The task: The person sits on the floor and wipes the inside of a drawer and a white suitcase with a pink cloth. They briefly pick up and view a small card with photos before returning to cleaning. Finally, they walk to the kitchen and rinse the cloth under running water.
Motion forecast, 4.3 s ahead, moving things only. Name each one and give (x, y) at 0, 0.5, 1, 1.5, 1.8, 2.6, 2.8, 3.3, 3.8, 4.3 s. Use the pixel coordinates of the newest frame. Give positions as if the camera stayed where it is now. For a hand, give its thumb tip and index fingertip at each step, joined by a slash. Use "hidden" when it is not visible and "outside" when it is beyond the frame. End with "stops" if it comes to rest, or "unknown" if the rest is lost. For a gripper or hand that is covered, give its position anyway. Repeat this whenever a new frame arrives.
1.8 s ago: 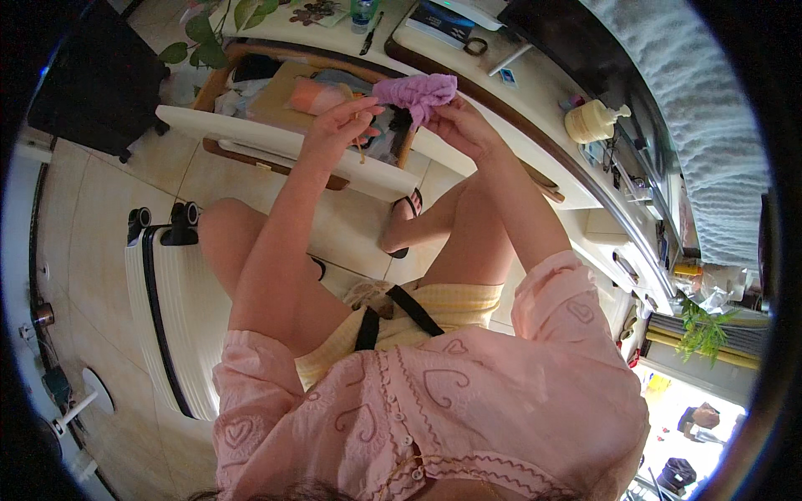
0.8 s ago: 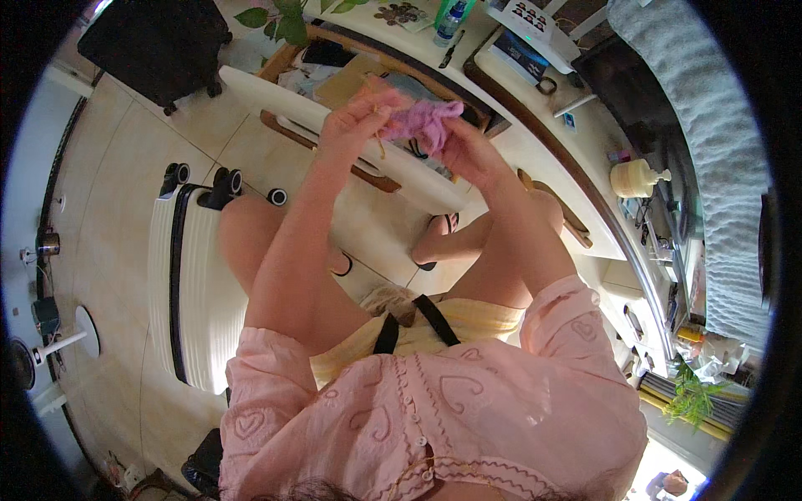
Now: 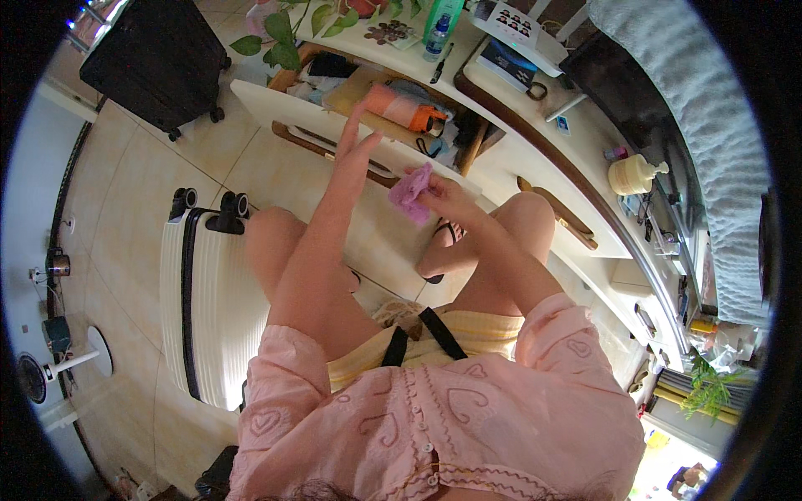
pink cloth: (411, 194) (428, 163) (433, 144) (434, 140) (395, 135) (375, 158) (375, 161) (376, 161) (391, 144) (391, 138)
cream drawer with wooden handle: (345, 140) (367, 112) (371, 99) (369, 100) (364, 101) (346, 122) (344, 121) (344, 121) (355, 106) (357, 102)
yellow leaf: (366, 130) (374, 94) (382, 61) (372, 66) (337, 77) (293, 65) (278, 58) (269, 35) (211, 25) (212, 30)
trailing green plant vine: (278, 40) (278, 40) (278, 40) (278, 40) (278, 40) (278, 40) (278, 40) (255, 36) (243, 36) (243, 41)
left hand: (379, 135)/(363, 104) (401, 109)/(392, 80) (411, 91)/(400, 61) (404, 88)/(389, 70) (362, 89)/(353, 73) (322, 72)/(313, 56) (315, 54)/(302, 40) (305, 39)/(279, 32) (256, 31)/(242, 14) (251, 52)/(234, 37)
right hand: (418, 197)/(408, 177) (433, 166)/(427, 153) (437, 152)/(430, 136) (439, 145)/(434, 134) (397, 143)/(396, 139) (378, 166)/(382, 169) (377, 170)/(388, 172) (382, 169)/(385, 164) (395, 150)/(397, 148) (398, 145)/(400, 143)

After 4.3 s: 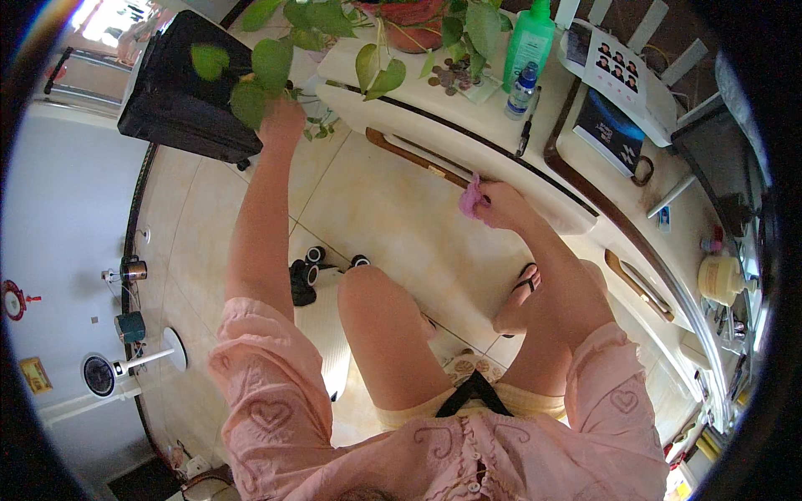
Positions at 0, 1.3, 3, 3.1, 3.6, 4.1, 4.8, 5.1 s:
pink cloth: (471, 198) (470, 198) (530, 206) (526, 205) (456, 221) (315, 272) (249, 402) (256, 449)
cream drawer with wooden handle: (432, 150) (428, 150) (464, 155) (457, 154) (452, 168) stops
yellow leaf: (247, 79) (254, 87) (456, 131) (452, 131) (374, 161) (277, 310) (222, 419) (249, 474)
trailing green plant vine: (286, 90) (305, 132) (366, 140) stops
left hand: (299, 98)/(276, 82) (300, 120)/(286, 103) (517, 166)/(486, 128) (510, 162)/(482, 126) (417, 205)/(395, 163) (268, 328)/(255, 314) (243, 435)/(244, 427) (269, 479)/(270, 476)
right hand: (479, 208)/(482, 203) (479, 209)/(484, 204) (541, 221)/(538, 204) (537, 220)/(533, 201) (469, 222)/(463, 212) (319, 273)/(312, 263) (249, 400)/(242, 395) (255, 448)/(252, 445)

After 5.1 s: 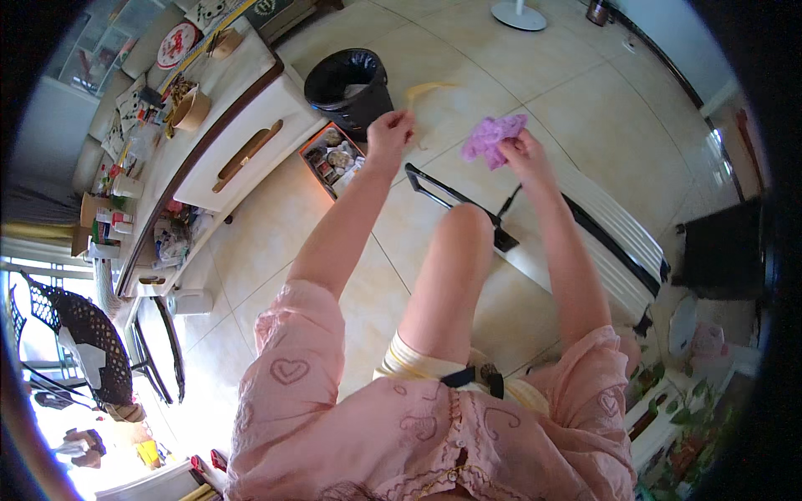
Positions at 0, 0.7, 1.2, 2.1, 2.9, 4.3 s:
pink cloth: (491, 138) (452, 129) (616, 213) (625, 270) (641, 305) (559, 256)
yellow leaf: (427, 88) (344, 92) hidden hidden hidden hidden
left hand: (413, 116)/(413, 117) (367, 102)/(369, 104) (522, 147)/(520, 156) (548, 256)/(562, 222) (536, 261)/(556, 230) (544, 233)/(543, 229)
right hand: (499, 143)/(496, 133) (460, 134)/(458, 125) (623, 221)/(625, 214) (615, 289)/(618, 272) (621, 314)/(629, 299) (578, 269)/(581, 260)

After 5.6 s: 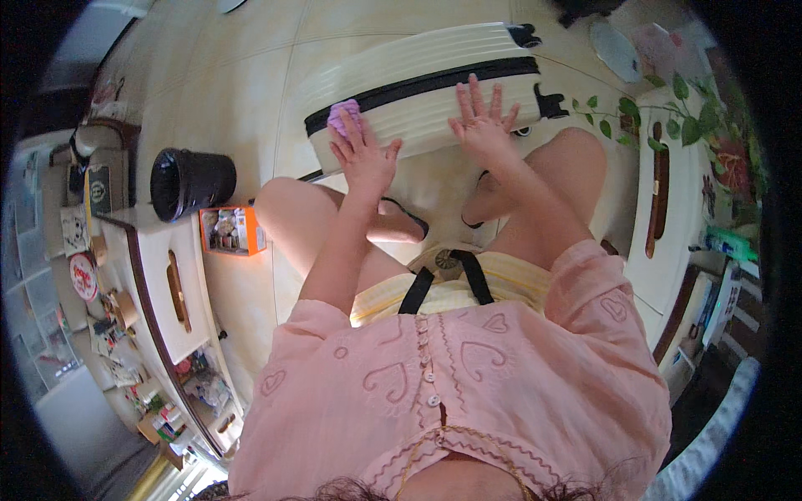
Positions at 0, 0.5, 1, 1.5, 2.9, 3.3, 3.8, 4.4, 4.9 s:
pink cloth: (343, 116) (366, 109) (451, 98) (335, 127) (330, 150) (327, 161) (390, 124) (430, 109) (428, 135)
left hand: (399, 140)/(366, 112) (394, 141)/(382, 106) (464, 138)/(465, 99) (383, 151)/(352, 121) (383, 157)/(336, 142) (374, 155)/(324, 149) (439, 146)/(400, 114) (475, 149)/(449, 105) (411, 147)/(392, 111)

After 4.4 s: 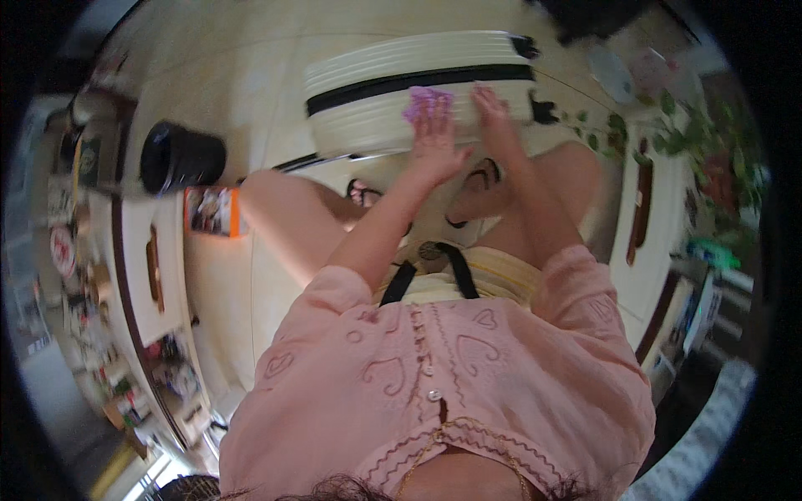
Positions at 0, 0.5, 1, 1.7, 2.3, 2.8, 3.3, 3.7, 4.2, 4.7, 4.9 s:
pink cloth: (429, 105) (424, 129) (518, 118) (513, 117) (510, 127) (475, 117) (427, 122) (468, 104) (472, 104) (409, 74) (434, 83)
white suitcase: (420, 94) (420, 94) (420, 94) (420, 94) (420, 94) (420, 94) (420, 94) (419, 94) (429, 72) (439, 59) (434, 59)
left hand: (467, 148)/(447, 103) (405, 139)/(391, 103) (407, 138)/(394, 103) (407, 139)/(396, 104) (411, 140)/(400, 104) (411, 142)/(398, 106) (407, 147)/(393, 107) (350, 127)/(309, 126) (354, 95)/(315, 78) (370, 72)/(331, 56) (363, 72)/(329, 55)
right hand: (486, 114)/(475, 93) (431, 131)/(426, 108) (513, 116)/(523, 100) (511, 106)/(521, 96) (505, 121)/(510, 109) (472, 124)/(470, 108) (435, 120)/(424, 108) (466, 104)/(465, 90) (469, 106)/(472, 90) (413, 77)/(409, 63) (426, 77)/(428, 70)

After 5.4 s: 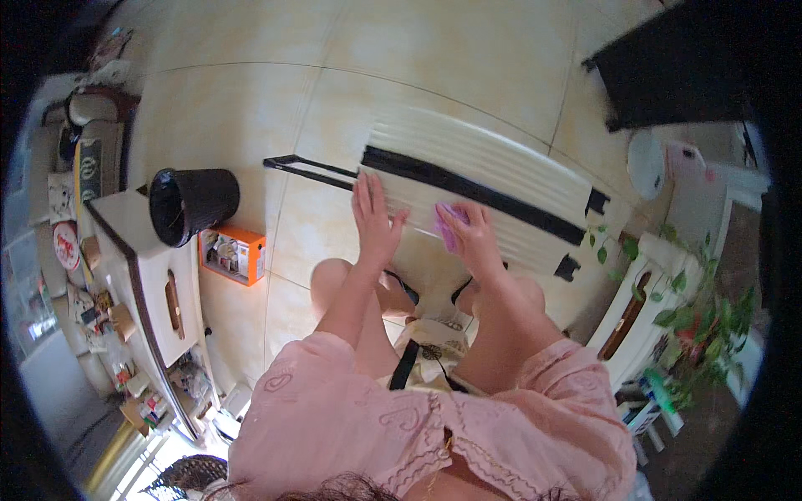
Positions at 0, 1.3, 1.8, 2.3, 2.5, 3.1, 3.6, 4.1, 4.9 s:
pink cloth: (447, 224) (29, 152) (37, 158) hidden hidden hidden hidden hidden hidden
white suitcase: (474, 194) (78, 345) hidden hidden hidden hidden hidden hidden hidden

